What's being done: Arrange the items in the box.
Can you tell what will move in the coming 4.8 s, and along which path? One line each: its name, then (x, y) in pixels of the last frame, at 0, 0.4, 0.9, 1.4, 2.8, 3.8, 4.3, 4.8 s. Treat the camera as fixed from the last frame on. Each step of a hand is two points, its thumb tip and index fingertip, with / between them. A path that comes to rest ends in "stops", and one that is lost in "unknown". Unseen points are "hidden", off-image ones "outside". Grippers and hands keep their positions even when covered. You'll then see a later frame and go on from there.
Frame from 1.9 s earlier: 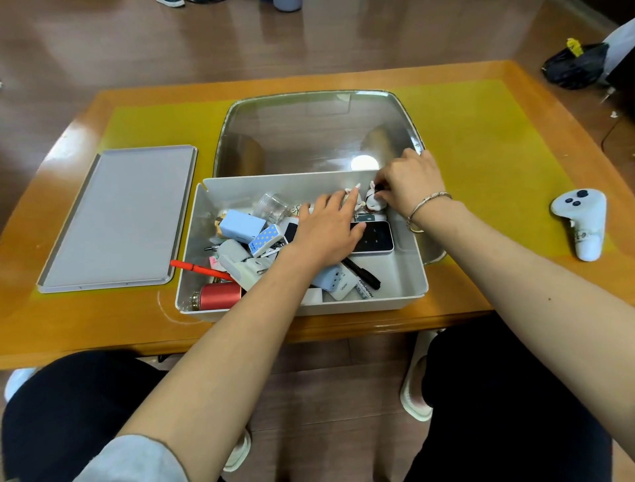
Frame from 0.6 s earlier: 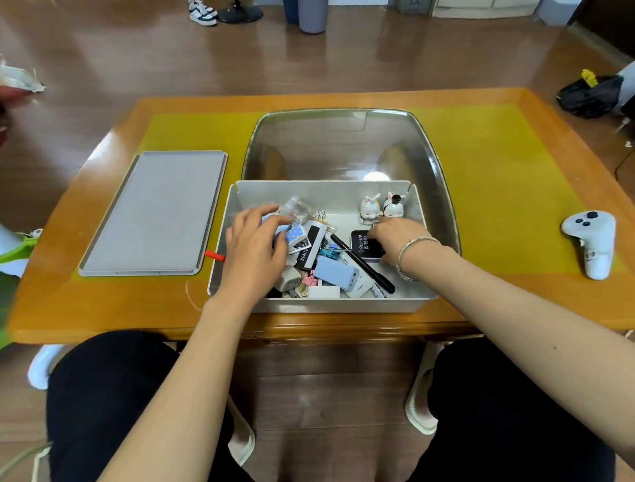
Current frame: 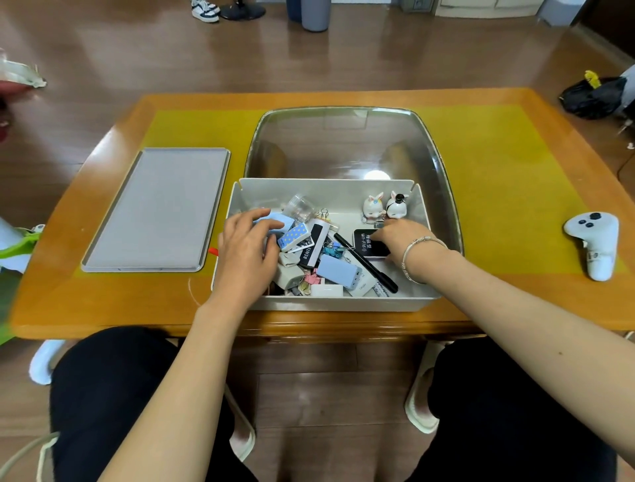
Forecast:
grey storage box: (328, 244) (327, 244) (330, 244) (356, 242) stops
red pen: (217, 252) (246, 264) (241, 262) (269, 270) (270, 221) (284, 234) stops
black marker pen: (366, 262) (363, 264) (356, 238) (357, 286) hidden (404, 283) (401, 281) (365, 261)
light blue charger: (337, 270) (337, 270) (337, 270) (337, 270) (358, 265) (440, 220) stops
white remote control: (361, 279) (361, 279) (361, 279) hidden hidden hidden (340, 238) (354, 241)
black device with white rim: (374, 242) (381, 241) (391, 239) (404, 236) stops
small blue and white box: (294, 237) (294, 237) (294, 237) (294, 237) (294, 237) (294, 237) (368, 244) (362, 244)
left hand: (268, 238)/(277, 227) (228, 247)/(208, 212) (236, 248)/(217, 229) (260, 255)/(247, 238) (274, 244)/(287, 229) (394, 284)/(407, 271) (392, 274)/(396, 268) (366, 263)/(356, 259)
right hand: (395, 242)/(377, 239) (359, 248)/(353, 232) (349, 236)/(346, 222) (336, 262)/(337, 253) (354, 279)/(368, 258) (432, 218)/(436, 223) stops

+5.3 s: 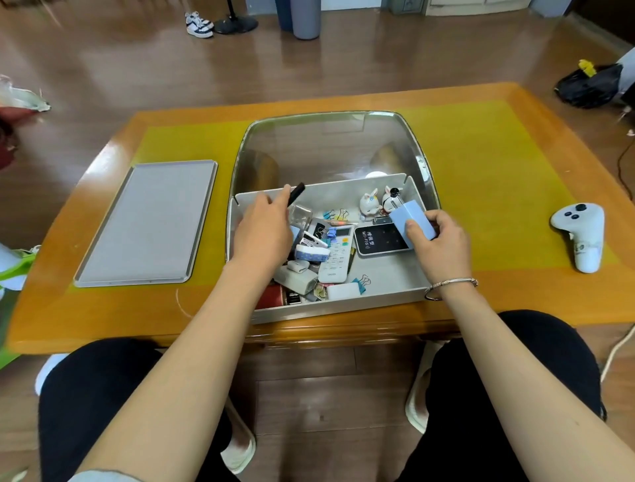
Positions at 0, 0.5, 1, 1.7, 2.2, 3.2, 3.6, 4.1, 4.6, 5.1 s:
grey storage box: (332, 247) (331, 245) (328, 244) (328, 246) (305, 250) stops
black marker pen: (288, 202) (270, 239) (270, 239) (286, 217) (246, 225) (238, 250) stops
light blue charger: (413, 223) (421, 218) (418, 220) (416, 220) (388, 225) (365, 242) (371, 240) (364, 240) (370, 241) (358, 239)
left hand: (286, 213)/(287, 181) (386, 281)/(413, 274) (381, 279)/(398, 289) (290, 230)/(287, 221) (277, 243)/(255, 218) (355, 257)/(361, 225) (358, 246)/(349, 223) (351, 245)/(347, 213) (339, 252)/(342, 220) (356, 247)/(350, 222)
right hand: (407, 221)/(414, 221) (421, 217)/(422, 219) (415, 218)/(421, 220) (414, 216)/(421, 219) (382, 224)/(394, 223) (366, 253)/(368, 228) (370, 251)/(377, 228) (357, 260)/(370, 227) (363, 253)/(379, 228) (382, 240)/(375, 217)

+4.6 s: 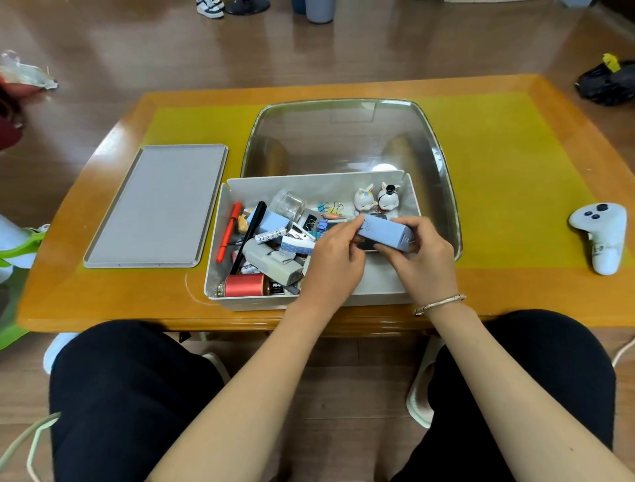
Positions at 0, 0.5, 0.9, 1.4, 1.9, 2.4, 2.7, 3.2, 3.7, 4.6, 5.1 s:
light blue charger: (385, 233) (372, 230) (380, 233) (372, 244) (393, 271) (395, 270) (403, 271) (405, 271) (404, 269) stops
left hand: (352, 242)/(357, 211) (370, 239)/(364, 212) (363, 238)/(369, 206) (379, 265)/(368, 226) (388, 287)/(389, 252) (410, 308)/(401, 267) (404, 311)/(409, 264) (419, 310)/(396, 268) (405, 308)/(411, 272) (312, 241)/(313, 230) (216, 239)/(213, 223)
right hand: (377, 245)/(395, 220) (397, 232)/(391, 208) (367, 254)/(384, 205) (384, 253)/(380, 215) (420, 237)/(410, 211) (425, 234)/(413, 212) (425, 234)/(412, 213) (424, 235)/(412, 213) (426, 234)/(412, 214) (373, 231)/(367, 212) (284, 280)/(291, 257)

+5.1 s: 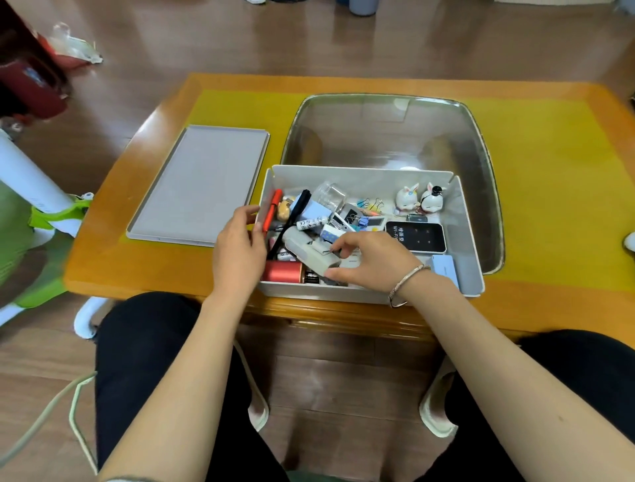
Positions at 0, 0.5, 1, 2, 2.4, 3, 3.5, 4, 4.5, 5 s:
light blue charger: (316, 212) (316, 212) (308, 215) (379, 219) (398, 222) (391, 235) (389, 233) (388, 235) (392, 227) (385, 229)
left hand: (258, 223)/(256, 207) (255, 222)/(254, 207) (256, 223)/(254, 208) (257, 224)/(255, 208) (308, 216)/(310, 204) (380, 244)/(378, 208) (377, 232)/(364, 205) (377, 235)/(366, 212) (376, 248)/(372, 208) (377, 231)/(380, 215)
right hand: (323, 270)/(330, 249) (333, 233)/(339, 235) (316, 219)/(324, 205) (373, 239)/(389, 211) (384, 241)/(415, 217) (382, 249)/(395, 222) (392, 246)/(399, 218) (392, 247)/(399, 218) (390, 237)/(409, 206) (372, 256)/(393, 204)

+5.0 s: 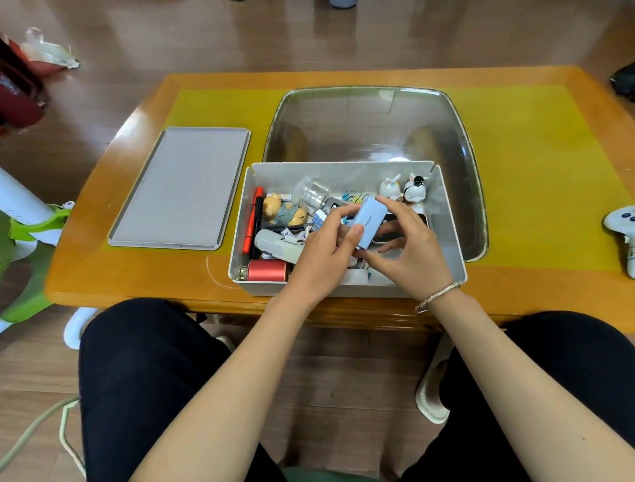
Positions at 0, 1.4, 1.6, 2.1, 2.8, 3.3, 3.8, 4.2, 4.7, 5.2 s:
light blue charger: (368, 222) (403, 264) (403, 264) (408, 264) (407, 265) (408, 264) hidden hidden hidden hidden
white remote control: (349, 239) (349, 239) (349, 239) (349, 239) (349, 239) (349, 239) (347, 242) (330, 237) (332, 249) (332, 249)
left hand: (359, 224)/(362, 209) (407, 266)/(400, 251) (428, 290)/(395, 275) (399, 281)/(410, 261) (407, 283)/(411, 264) (415, 290)/(410, 261) (275, 240)/(280, 215) (254, 243)/(250, 218) (242, 252)/(231, 207) (245, 249)/(234, 205)
right hand: (356, 250)/(374, 196) (443, 240)/(415, 229) (441, 245)/(409, 226) (433, 245)/(406, 239) (433, 248)/(406, 234) (436, 239)/(407, 227) (372, 231)/(360, 222) (351, 244)/(331, 232) (333, 274)/(362, 276) (335, 262)/(361, 273)

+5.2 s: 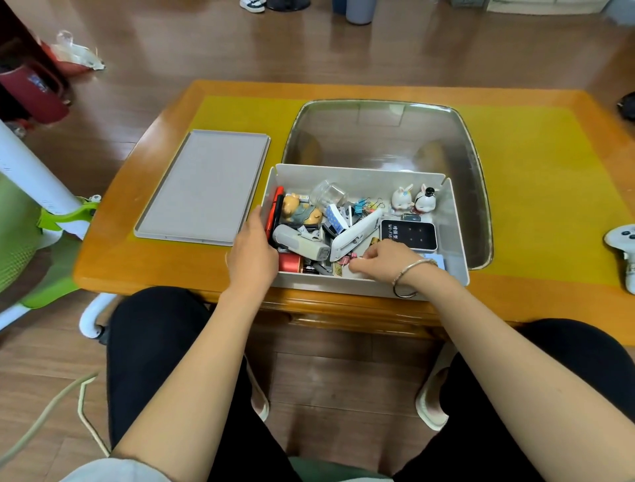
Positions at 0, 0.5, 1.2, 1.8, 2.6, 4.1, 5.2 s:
white charger: (358, 271) (392, 232) (381, 241) (380, 239) (379, 230) (419, 245) (438, 273)
left hand: (264, 246)/(256, 205) (338, 228)/(341, 212) (386, 250)/(381, 216) (384, 253)/(378, 216) (376, 239)/(370, 219) (412, 286)/(411, 274) (410, 286)/(428, 271)
right hand: (347, 263)/(372, 273) (383, 250)/(394, 213) (389, 240)/(389, 218) (377, 257)/(382, 212) (385, 251)/(394, 212) (411, 254)/(428, 232) (444, 258)/(421, 252)

